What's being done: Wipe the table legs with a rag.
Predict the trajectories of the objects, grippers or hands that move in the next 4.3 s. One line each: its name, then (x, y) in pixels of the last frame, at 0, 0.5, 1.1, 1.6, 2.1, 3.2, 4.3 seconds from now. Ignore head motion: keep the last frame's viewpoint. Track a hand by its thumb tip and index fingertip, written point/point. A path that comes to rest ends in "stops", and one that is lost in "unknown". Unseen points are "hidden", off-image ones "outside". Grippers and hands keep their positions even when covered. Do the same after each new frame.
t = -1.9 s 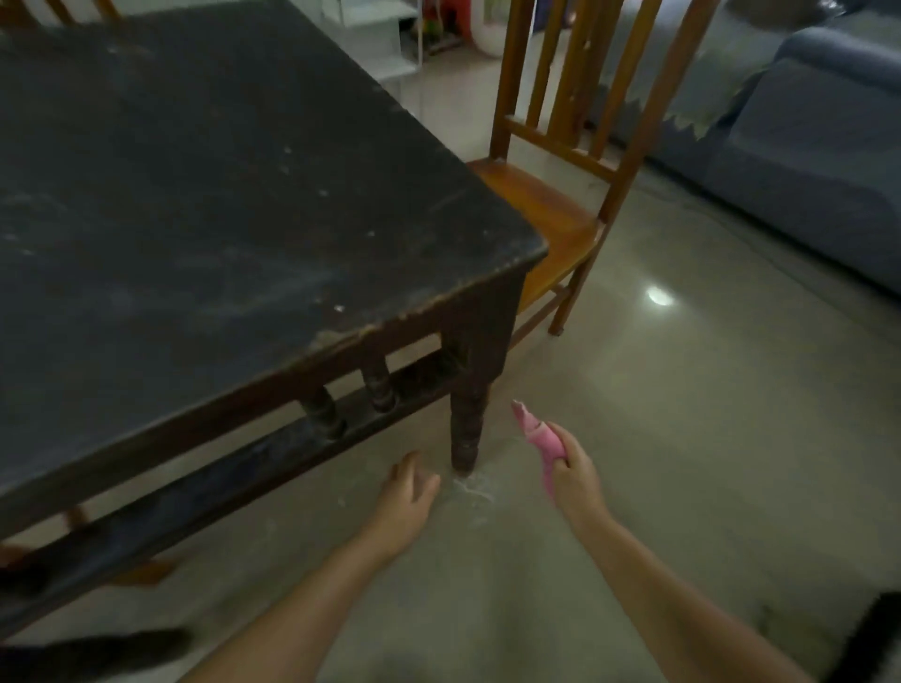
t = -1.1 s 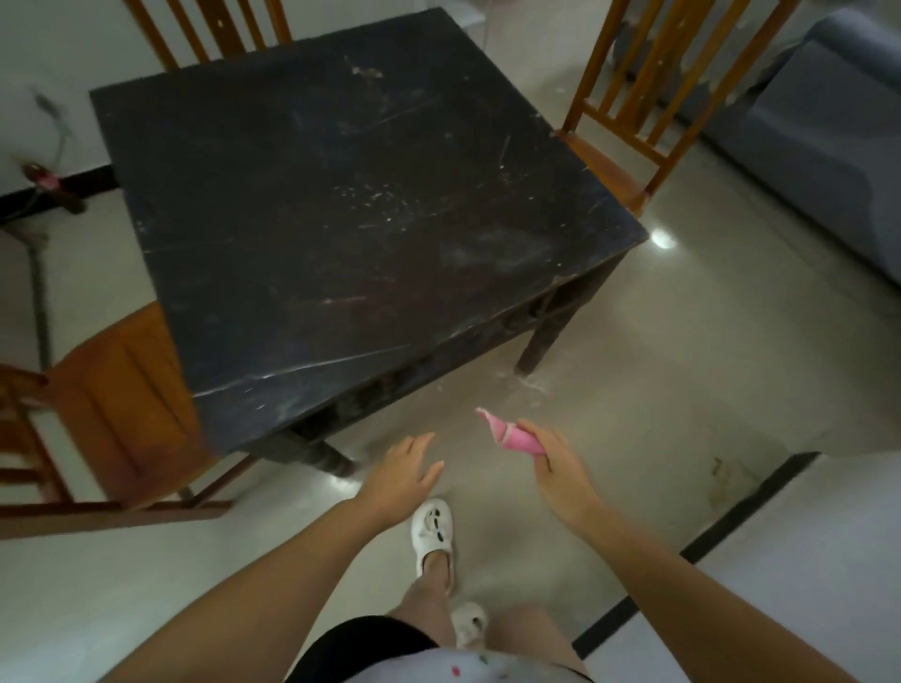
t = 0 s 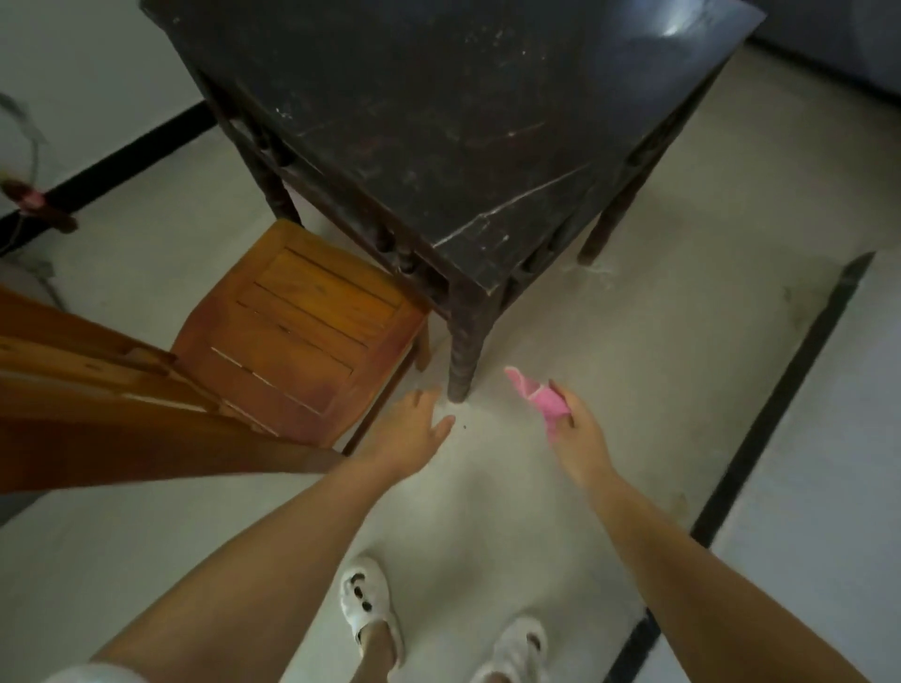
pink rag: (545, 401) (478, 360) (465, 395) (463, 404) (471, 363) (443, 398) (466, 377)
left hand: (450, 415)/(437, 384) (475, 350)/(465, 328) (478, 346)/(468, 325) (476, 346)/(465, 321) stops
right hand: (554, 418)/(543, 393) (473, 356)/(470, 340) (460, 381)/(462, 375) (468, 397)/(460, 391) (461, 374)/(465, 361) (442, 422)/(436, 409) (465, 381)/(473, 366)

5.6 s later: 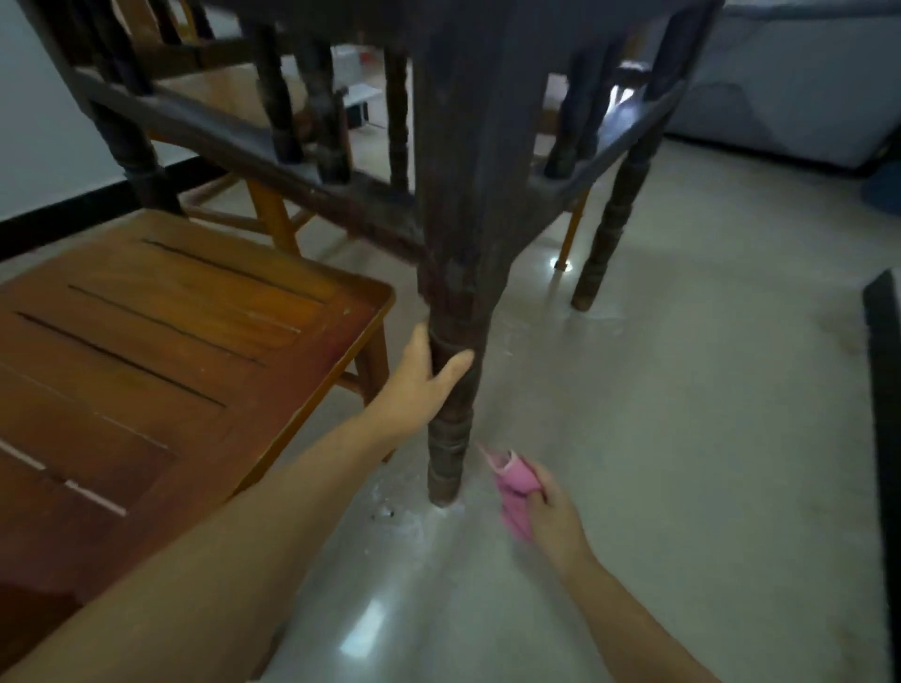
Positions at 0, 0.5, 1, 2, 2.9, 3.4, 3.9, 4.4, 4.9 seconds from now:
pink rag: (517, 486) (492, 555) hidden hidden outside outside outside outside outside

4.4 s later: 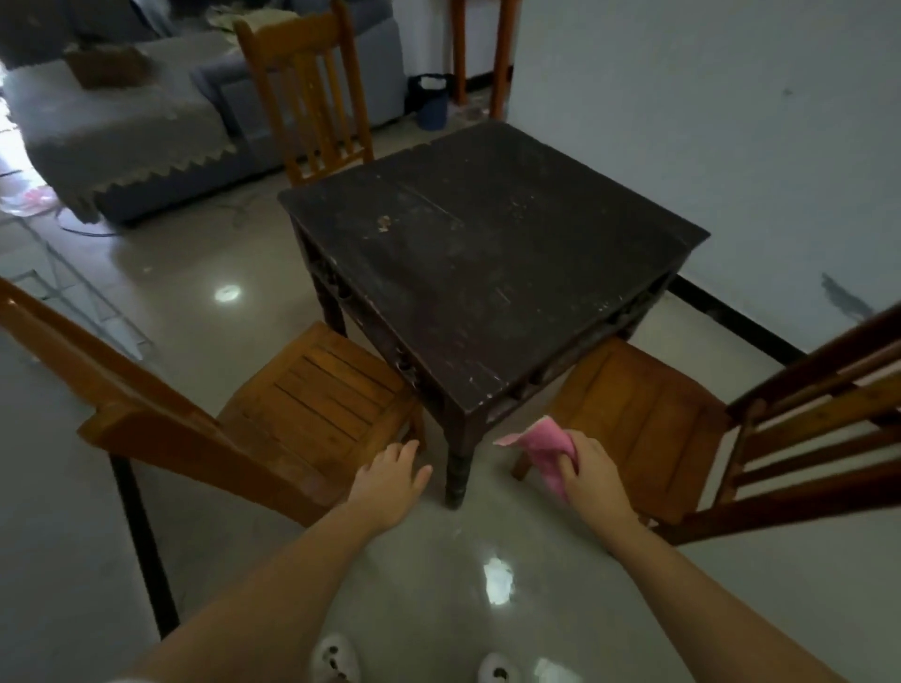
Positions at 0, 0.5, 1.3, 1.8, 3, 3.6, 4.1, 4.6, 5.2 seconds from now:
pink rag: (545, 446) (514, 499) (457, 508) (464, 494) (459, 475) (496, 513) (457, 495) (459, 502) (460, 518)
left hand: (429, 462)/(416, 435) (428, 471)/(425, 453) (470, 460)/(467, 433) stops
right hand: (558, 454)/(549, 443) (522, 493)/(521, 499) (459, 501)/(467, 489) (461, 494)/(470, 479) (440, 498)/(438, 483) (493, 513)/(494, 503) (465, 486)/(467, 474) (469, 482)/(460, 479) (465, 501)/(458, 492)

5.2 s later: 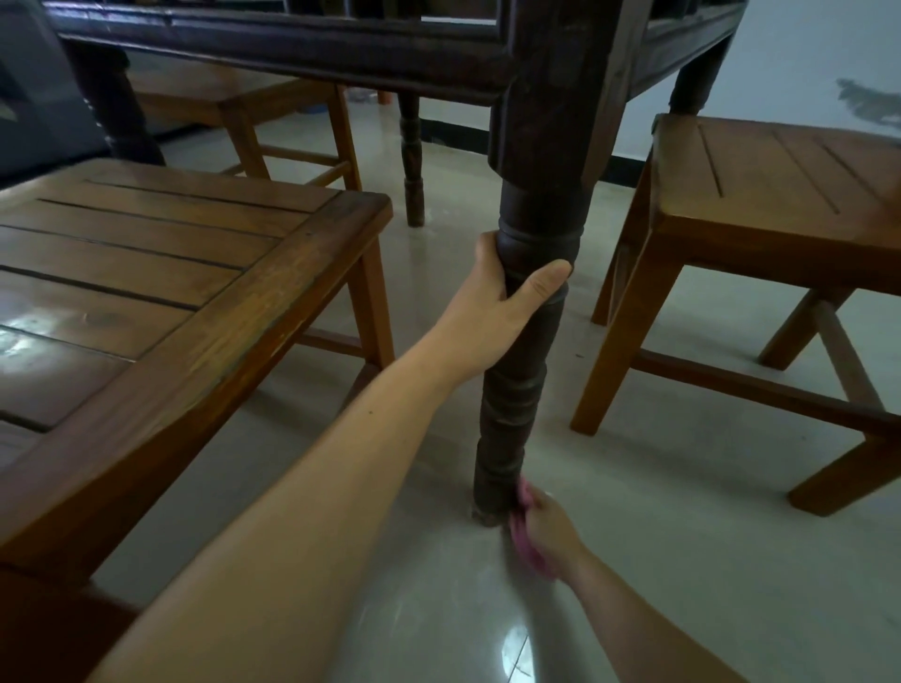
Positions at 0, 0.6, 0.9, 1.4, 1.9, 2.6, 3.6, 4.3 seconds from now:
pink rag: (524, 528) (510, 440) (507, 486) (520, 475) (569, 330) (569, 414) hidden hidden
right hand: (522, 487)/(502, 472) (492, 471)/(522, 425) (513, 453)/(515, 427) (519, 458)/(504, 452) (572, 328)/(578, 278) (559, 373)/(539, 358) unknown

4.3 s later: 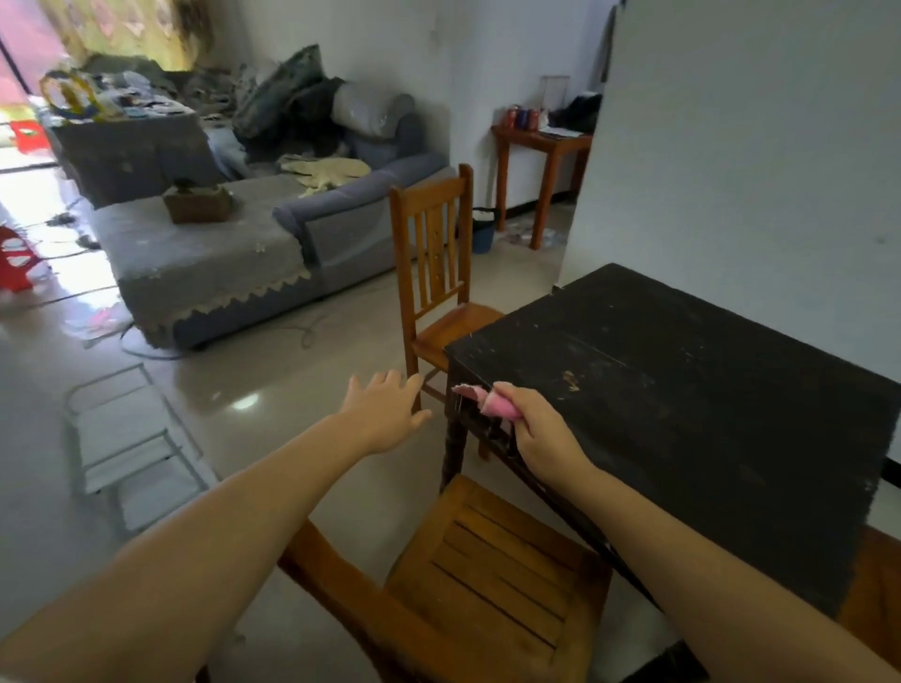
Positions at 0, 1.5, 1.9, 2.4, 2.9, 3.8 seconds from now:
pink rag: (494, 404) (434, 312) (484, 300) (454, 296) (391, 395) (441, 470)
left hand: (433, 408)/(422, 371) (405, 311)/(418, 301) (444, 301)/(460, 296) (448, 292)/(470, 296) (412, 367)/(434, 374) (453, 428)/(477, 422)
right hand: (507, 413)/(495, 383) (434, 314)/(433, 313) (480, 302)/(487, 301) (449, 297)/(461, 295) (391, 397)/(406, 398) (446, 469)/(457, 471)

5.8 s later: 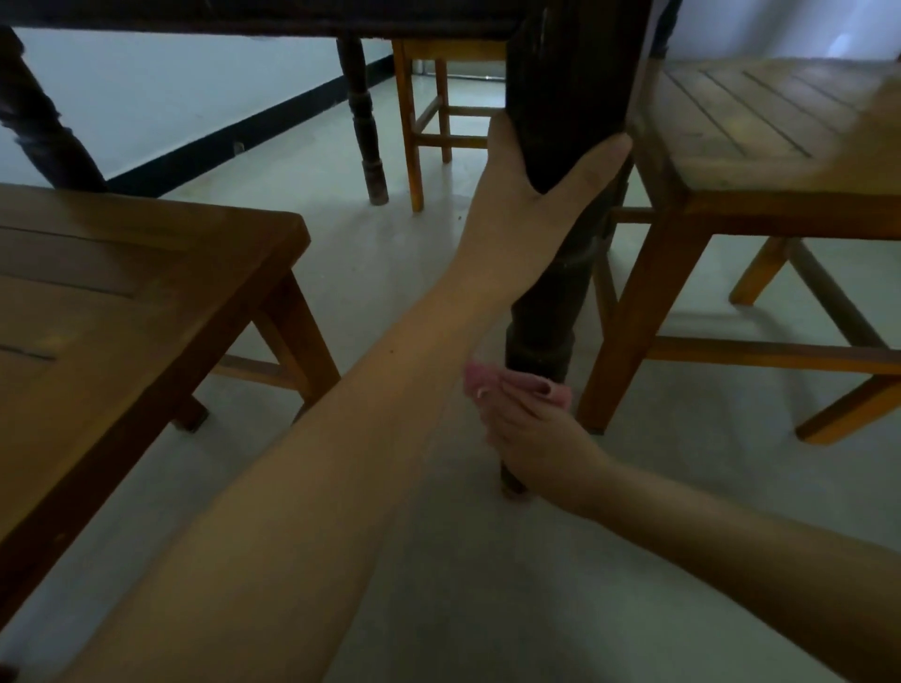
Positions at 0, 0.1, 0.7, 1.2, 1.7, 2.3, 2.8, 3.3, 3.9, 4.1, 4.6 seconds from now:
pink rag: hidden hidden (629, 422) (560, 380) (591, 274) (575, 344) (544, 361) (539, 469) (565, 388) (552, 436) (762, 273)
left hand: (612, 150)/(527, 98) (613, 150)/(530, 98) (615, 149)/(540, 97) (619, 148)/(539, 98) (612, 151)/(543, 101) (615, 150)/(545, 92) (620, 145)/(538, 93) (616, 153)/(539, 96) (621, 146)/(550, 93) (616, 144)/(540, 95) (564, 210)/(520, 184)

